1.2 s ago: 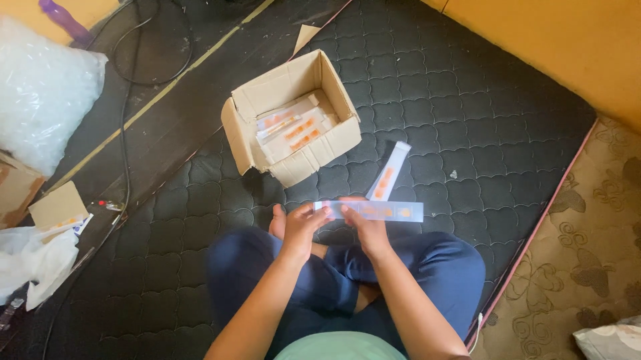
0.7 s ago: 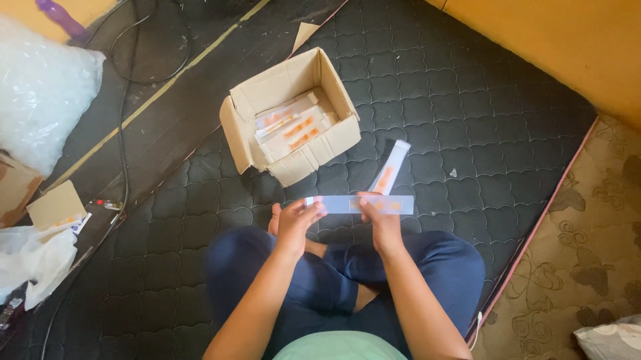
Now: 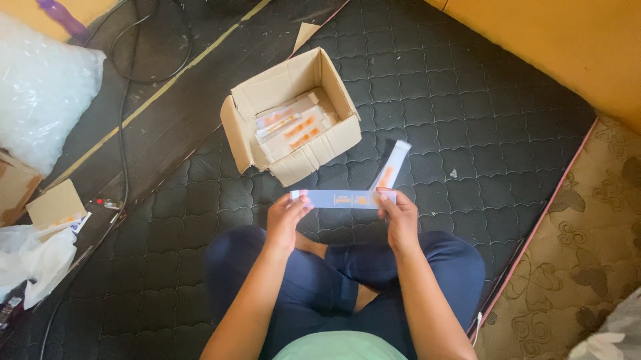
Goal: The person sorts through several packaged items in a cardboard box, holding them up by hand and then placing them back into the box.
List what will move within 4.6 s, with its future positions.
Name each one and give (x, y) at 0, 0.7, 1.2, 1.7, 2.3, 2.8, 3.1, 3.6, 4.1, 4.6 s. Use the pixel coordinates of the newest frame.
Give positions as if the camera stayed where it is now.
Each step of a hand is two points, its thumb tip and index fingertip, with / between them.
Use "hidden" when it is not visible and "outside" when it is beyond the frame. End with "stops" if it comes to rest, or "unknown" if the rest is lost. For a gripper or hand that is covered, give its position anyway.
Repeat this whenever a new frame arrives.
long translucent packet with orange print: (343, 199) (335, 199) (330, 204) (336, 211) (342, 221) (355, 211) (375, 197) (381, 178) (381, 173) (386, 174)
left hand: (308, 198)/(305, 192) (328, 200)/(331, 196) (333, 202)/(345, 201) (311, 209)/(317, 211) (304, 203)/(303, 203) (350, 172)/(343, 167) (382, 162)/(376, 156) (387, 147)/(383, 144) (386, 147)/(381, 142) (400, 161)/(387, 137)
right hand: (382, 196)/(380, 188) (378, 201)/(375, 193) (372, 207)/(371, 198) (381, 214)/(379, 206) (380, 239)/(378, 234) (360, 253)/(361, 253) (371, 238)/(372, 239) (373, 208)/(375, 214) (378, 197)/(378, 208) (386, 194)/(384, 203)

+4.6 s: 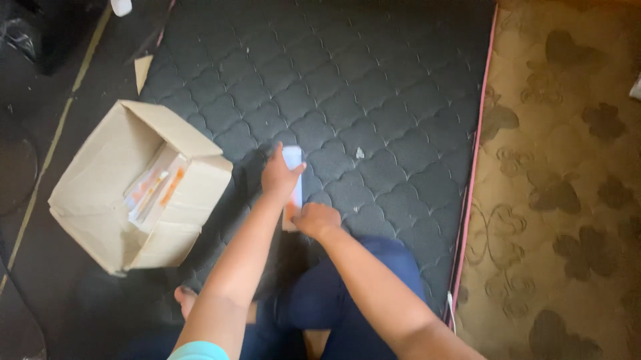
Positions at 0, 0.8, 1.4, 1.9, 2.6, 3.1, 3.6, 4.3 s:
clear packet with bright orange lettering: (171, 187) (171, 187) (171, 187) (171, 187) (171, 187) (171, 187) (171, 187) (187, 205)
left hand: (303, 165)/(279, 145) (247, 240)/(235, 217) (207, 266)/(197, 249) (136, 256)/(124, 249) (153, 222)/(139, 212) (183, 231)/(168, 222) (181, 231)/(169, 223) (174, 237)/(166, 229)
right hand: (295, 217)/(303, 223) (295, 228)/(303, 231) (278, 242)/(281, 235) (219, 246)/(219, 239) (165, 203)/(164, 198) (209, 190)/(208, 186) (212, 175)/(211, 160) (221, 173)/(221, 167)

